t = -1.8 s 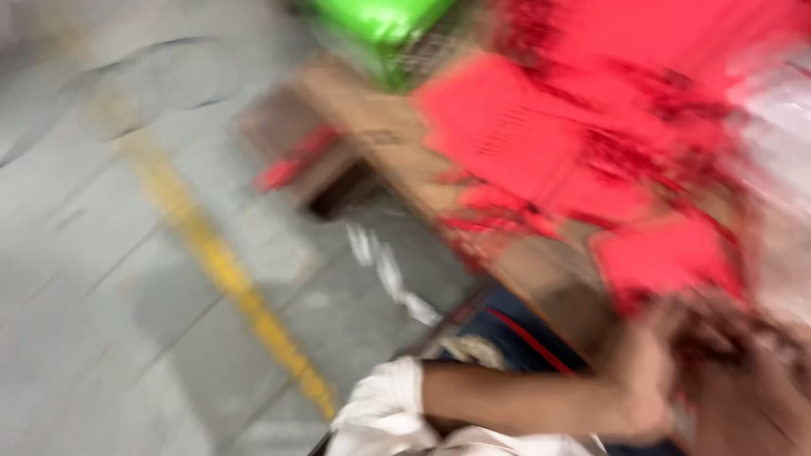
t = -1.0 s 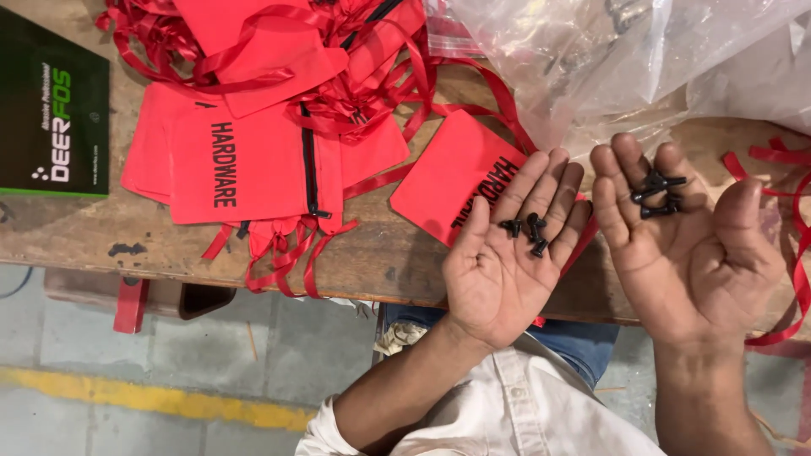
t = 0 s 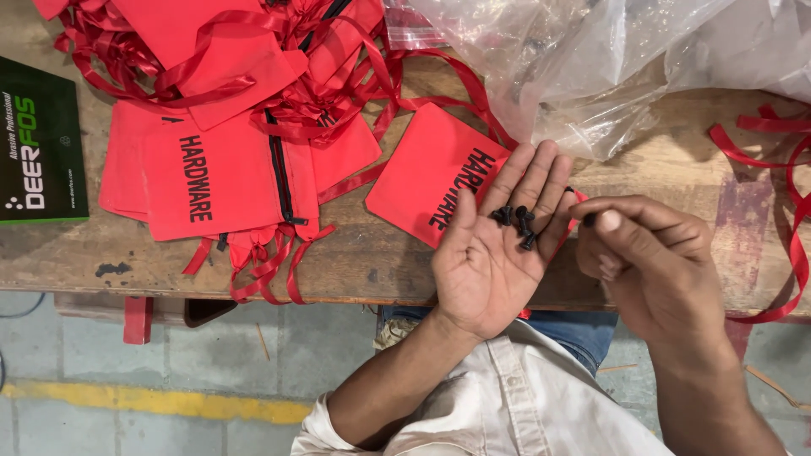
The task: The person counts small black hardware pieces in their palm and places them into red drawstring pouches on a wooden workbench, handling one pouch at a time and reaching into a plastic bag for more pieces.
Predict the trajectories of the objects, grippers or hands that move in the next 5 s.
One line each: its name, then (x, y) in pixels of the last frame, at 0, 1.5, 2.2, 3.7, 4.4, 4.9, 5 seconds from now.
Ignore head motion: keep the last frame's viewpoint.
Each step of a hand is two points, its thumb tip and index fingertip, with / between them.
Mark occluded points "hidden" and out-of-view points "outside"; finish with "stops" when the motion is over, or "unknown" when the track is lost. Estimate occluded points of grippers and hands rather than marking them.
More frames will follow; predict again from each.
bunch of small black screws: (517, 224) (526, 231) (535, 223) stops
left hand: (463, 186)/(530, 144) (465, 188)/(543, 148) (461, 179)/(553, 141) (454, 185)/(546, 148) (456, 184)/(539, 141) (461, 184)/(546, 143) (462, 183)/(547, 143)
right hand: (611, 219)/(584, 216) (792, 183)/(797, 174) (569, 291)/(543, 270) (558, 244)/(540, 209) (579, 246)/(561, 210) (573, 247)/(547, 206) (567, 253)/(538, 208)

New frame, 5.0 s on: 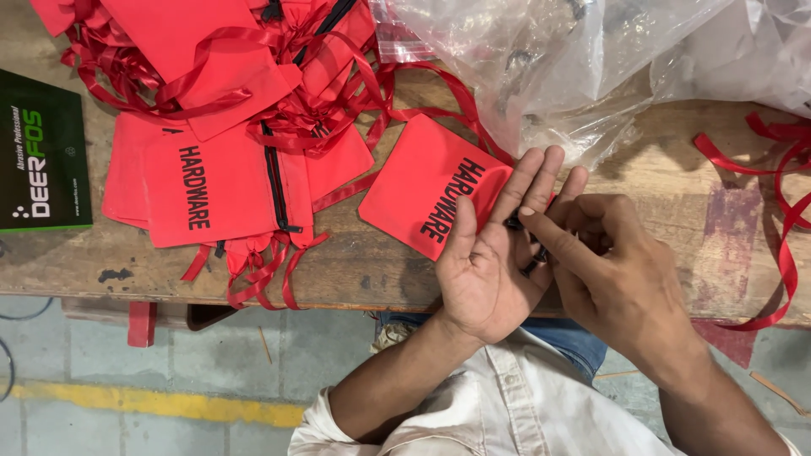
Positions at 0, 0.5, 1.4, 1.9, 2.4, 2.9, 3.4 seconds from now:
red HARDWARE drawstring pouch: (432, 190) (432, 190) (432, 190) (432, 190) (466, 204) (475, 207) (470, 195)
bunch of small black screws: (527, 237) (525, 235) (524, 232) (586, 245) (619, 251) (535, 239) hidden
left hand: (455, 194)/(540, 151) (451, 191)/(537, 149) (452, 190)/(536, 149) (559, 239)/(618, 199) (515, 248)/(501, 230) (516, 248)/(505, 248) (504, 236)/(492, 231)
right hand: (564, 260)/(533, 216) (571, 262)/(540, 226) (557, 295)/(531, 276) (615, 219)/(570, 197) (693, 213)/(613, 214) (614, 184)/(514, 203) (600, 185)/(487, 189)

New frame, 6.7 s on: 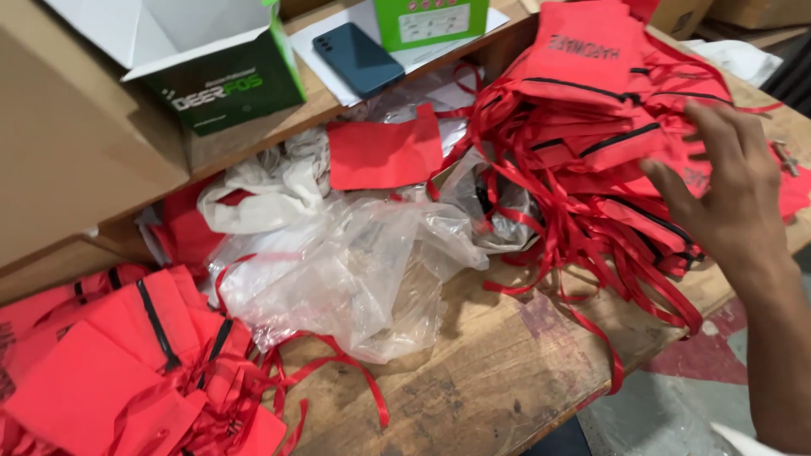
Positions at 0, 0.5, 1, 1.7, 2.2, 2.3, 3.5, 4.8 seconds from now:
red HARDWARE drawstring pouch: (108, 374) (108, 374) (108, 374) outside (136, 359) (209, 417) (307, 448) (320, 448)
right hand: (644, 164)/(687, 103) (500, 293)/(496, 276) (179, 382)/(157, 370) (1, 371)/(49, 344) (247, 417)/(163, 419) (275, 439)/(201, 435) (400, 308)/(391, 297) (429, 366)/(402, 374)

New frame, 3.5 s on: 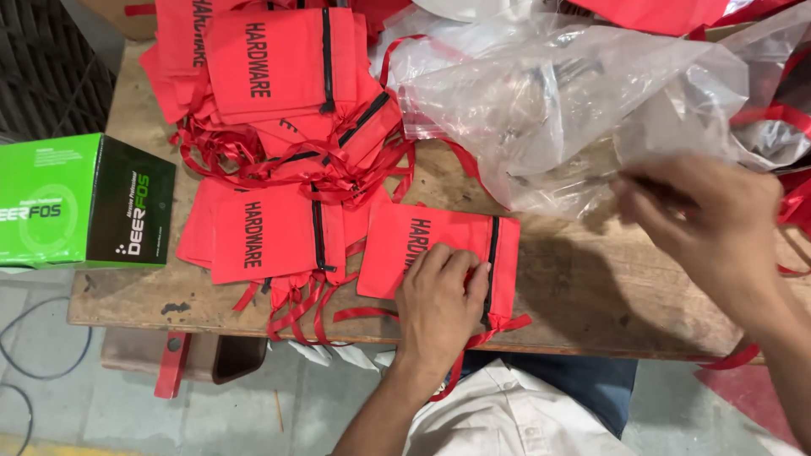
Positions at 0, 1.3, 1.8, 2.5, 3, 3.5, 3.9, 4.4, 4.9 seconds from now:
red HARDWARE drawstring pouch: (440, 260) (452, 267) (448, 277) stops
bunch of small black screws: hidden hidden hidden hidden outside (791, 162) (720, 239) (588, 285) (576, 284)
left hand: (486, 268)/(472, 266) (487, 277)/(475, 273) (496, 282)/(482, 282) (500, 280)/(486, 280) (505, 283)/(496, 276) (743, 118)/(805, 117) (691, 194)/(753, 180) (535, 241)/(604, 221) (517, 241)/(592, 220)
right hand: (622, 186)/(618, 168) (611, 263)/(583, 253) (743, 148)/(741, 133) (750, 111)/(754, 93) outside outside/(804, 110) outside (676, 292)/(682, 269) (611, 328)/(602, 302)

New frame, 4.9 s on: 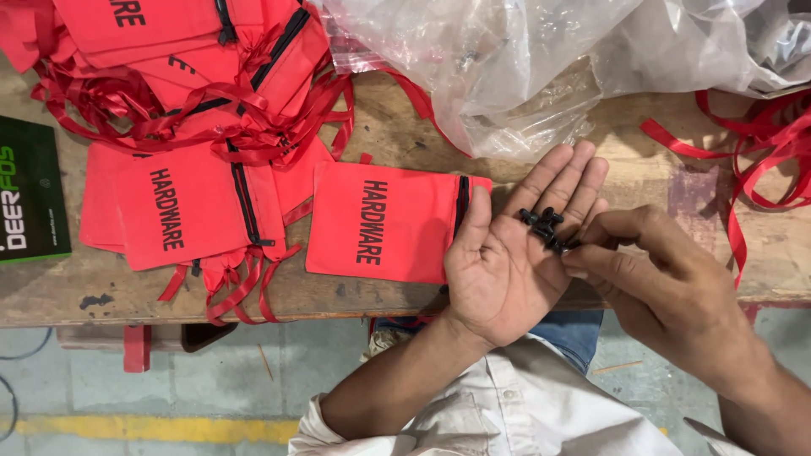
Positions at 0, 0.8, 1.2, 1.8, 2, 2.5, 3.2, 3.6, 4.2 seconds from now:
bunch of small black screws: (545, 227) (524, 222) (519, 221) (514, 219) (514, 218) (513, 215) (517, 219) stops
left hand: (476, 180)/(567, 144) (457, 181)/(541, 138) (454, 182)/(532, 135) (447, 181)/(525, 132) (447, 181)/(525, 132) (444, 180)/(527, 132) (444, 181)/(532, 134) stops
right hand: (583, 271)/(575, 245) (556, 253)/(557, 226) (556, 246)/(557, 222) (531, 281)/(532, 237) (532, 275)/(540, 219) (522, 275)/(529, 218) (534, 262)/(538, 199) (541, 267)/(543, 210) (547, 255)/(552, 214)

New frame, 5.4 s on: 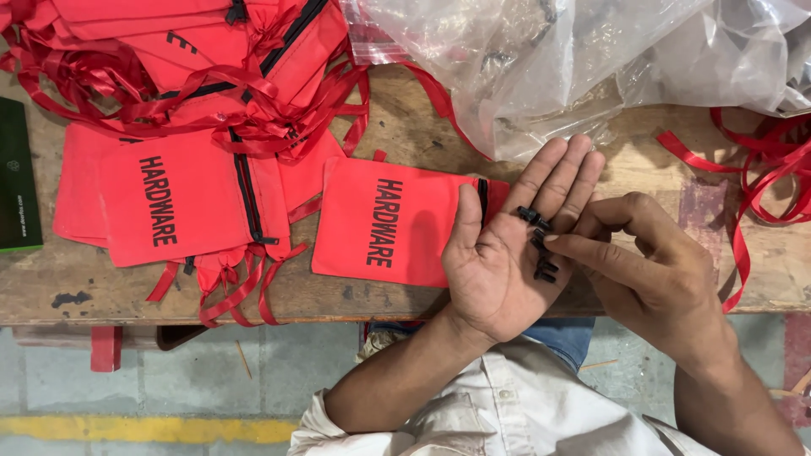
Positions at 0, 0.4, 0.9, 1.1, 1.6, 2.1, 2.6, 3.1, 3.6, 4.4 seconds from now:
red HARDWARE drawstring pouch: (403, 225) (403, 225) (403, 225) (403, 225) (416, 228) (426, 230) (433, 240) (441, 233) (453, 221) (449, 218)
bunch of small black screws: (539, 241) (537, 241) (551, 242) (557, 242) (570, 242) (536, 271) hidden hidden hidden hidden
left hand: (461, 181)/(564, 140) (464, 179)/(565, 138) (609, 232)/(643, 184) (621, 243)/(645, 196) (461, 240)/(449, 244) (428, 259)/(421, 266) (459, 263)/(445, 270) (474, 246)/(462, 248) (471, 271)/(488, 234) (470, 286)/(476, 251)
right hand: (590, 258)/(559, 235) (580, 245)/(574, 224) (626, 220)/(586, 200) (622, 220)/(585, 199) (643, 197)/(572, 207) (595, 218)/(503, 238) (551, 181)/(427, 243) (573, 245)/(496, 233) (518, 320)/(496, 289) (516, 304)/(507, 281)

